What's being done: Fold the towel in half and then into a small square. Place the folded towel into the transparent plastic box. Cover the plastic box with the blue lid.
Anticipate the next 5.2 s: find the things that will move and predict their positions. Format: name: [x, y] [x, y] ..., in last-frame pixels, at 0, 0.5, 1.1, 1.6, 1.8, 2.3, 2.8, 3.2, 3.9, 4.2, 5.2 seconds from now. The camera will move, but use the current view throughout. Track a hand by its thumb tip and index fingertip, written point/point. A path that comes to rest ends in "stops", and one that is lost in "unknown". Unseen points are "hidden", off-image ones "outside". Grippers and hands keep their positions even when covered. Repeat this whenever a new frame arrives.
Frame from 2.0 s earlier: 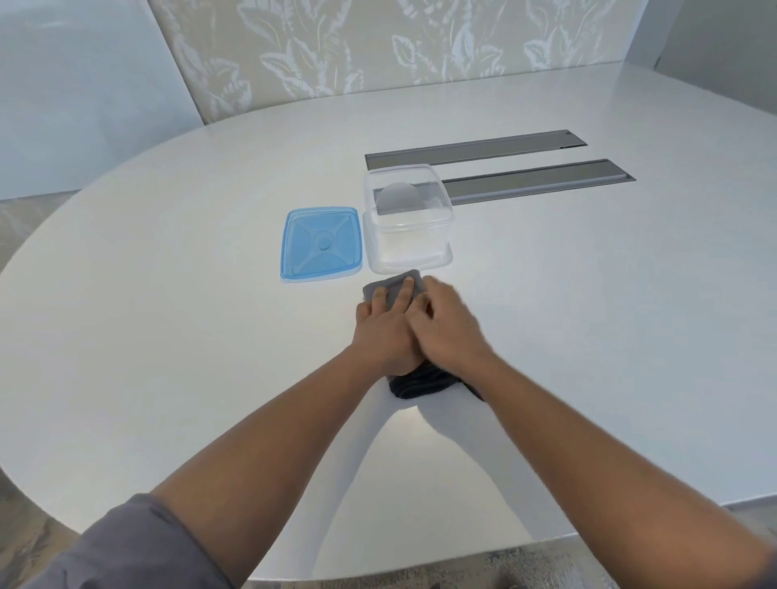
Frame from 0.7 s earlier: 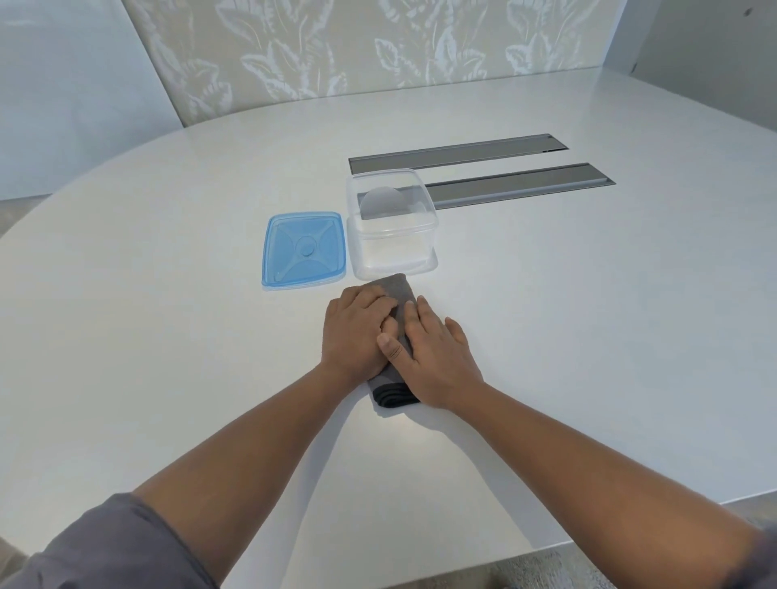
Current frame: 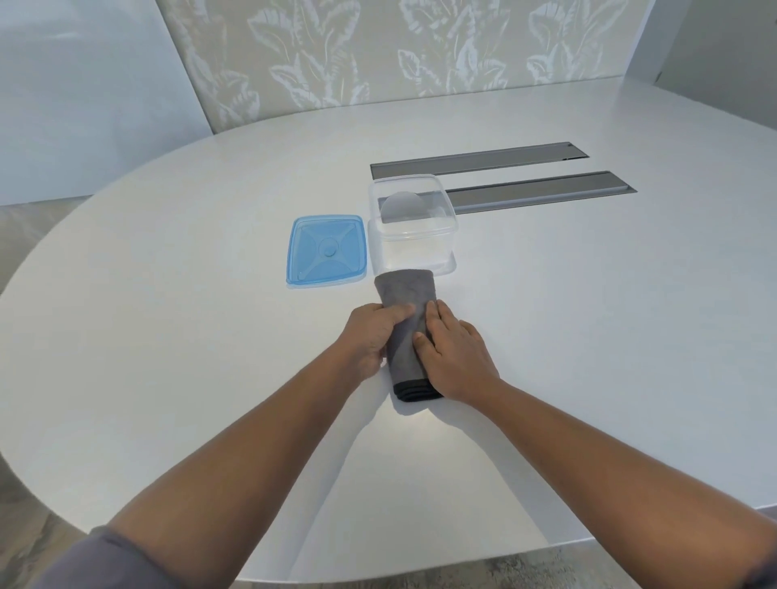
folded gray towel: [409, 334] [412, 313] [401, 151] [401, 114] [402, 143] [407, 167] [408, 185] [405, 190] [407, 204] [404, 189] [395, 197]
left hand: [414, 310]/[409, 314] [410, 288]/[407, 287] [402, 152]/[391, 148] [401, 128]/[391, 117] [400, 157]/[384, 140] [403, 187]/[385, 151] [407, 222]/[395, 217] [418, 218]/[419, 187] [428, 230]/[421, 208] [405, 184]/[403, 194] [371, 256]/[353, 254]
right hand: [421, 331]/[432, 302] [425, 288]/[437, 285] [429, 164]/[425, 159] [424, 139]/[426, 125] [422, 161]/[422, 149] [417, 184]/[424, 166] [419, 211]/[419, 201] [428, 209]/[422, 192] [432, 208]/[427, 194] [435, 202]/[430, 192] [437, 216]/[431, 203]

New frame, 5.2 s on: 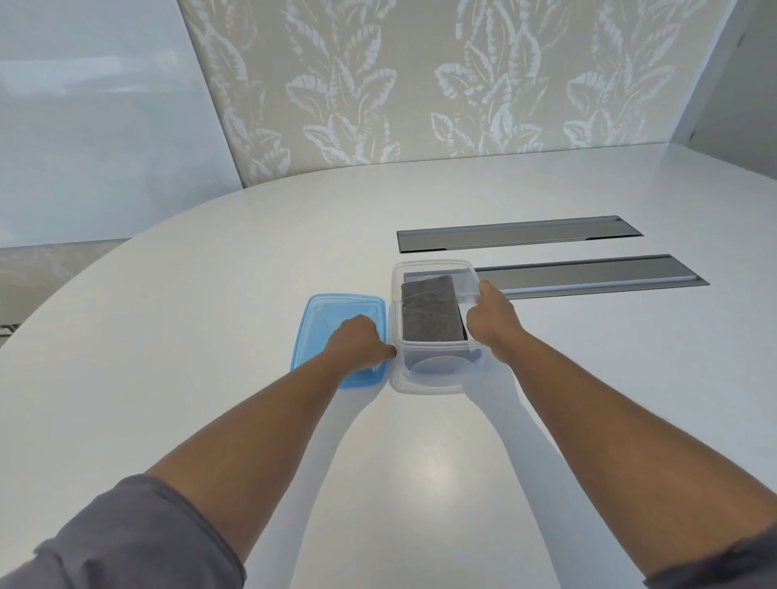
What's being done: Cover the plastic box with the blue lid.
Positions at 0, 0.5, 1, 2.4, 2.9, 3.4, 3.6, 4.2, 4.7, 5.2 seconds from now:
blue plastic lid: [341, 339] [338, 315] [348, 269] [423, 292] [426, 300] [428, 306] [427, 307] [423, 305] stops
left hand: [392, 350]/[371, 348] [358, 312]/[344, 312] [357, 255]/[345, 256] [378, 272]/[372, 270] [382, 287]/[386, 300] [386, 295]/[386, 296] [390, 293]/[374, 271] [386, 279]/[378, 271] [386, 277]/[387, 287] [387, 272]/[385, 271]
right hand: [474, 314]/[466, 296] [477, 316]/[468, 299] [473, 317]/[465, 299] [447, 270]/[454, 273] [451, 287]/[456, 289] [452, 294]/[453, 293] [450, 294]/[453, 280] [442, 295]/[455, 291] [429, 293]/[448, 269] [430, 294]/[446, 271]

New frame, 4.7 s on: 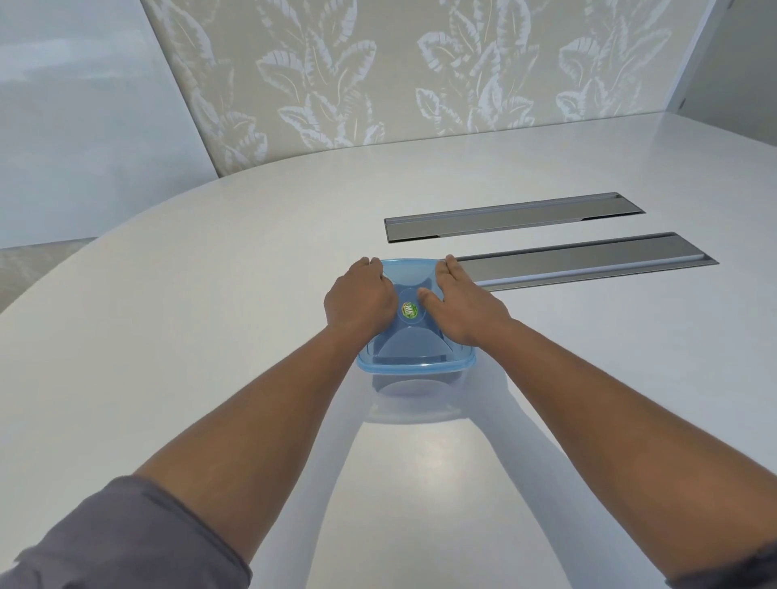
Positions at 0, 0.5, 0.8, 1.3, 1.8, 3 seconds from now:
left hand: [373, 274]/[375, 285] [374, 268]/[372, 266] [367, 255]/[365, 272] [365, 265]/[366, 279] [400, 287]/[391, 274] [355, 309]/[373, 313]
right hand: [421, 289]/[440, 261] [422, 290]/[439, 263] [421, 289]/[439, 263] [421, 289]/[439, 262] [422, 287]/[440, 265] [453, 308]/[442, 311]

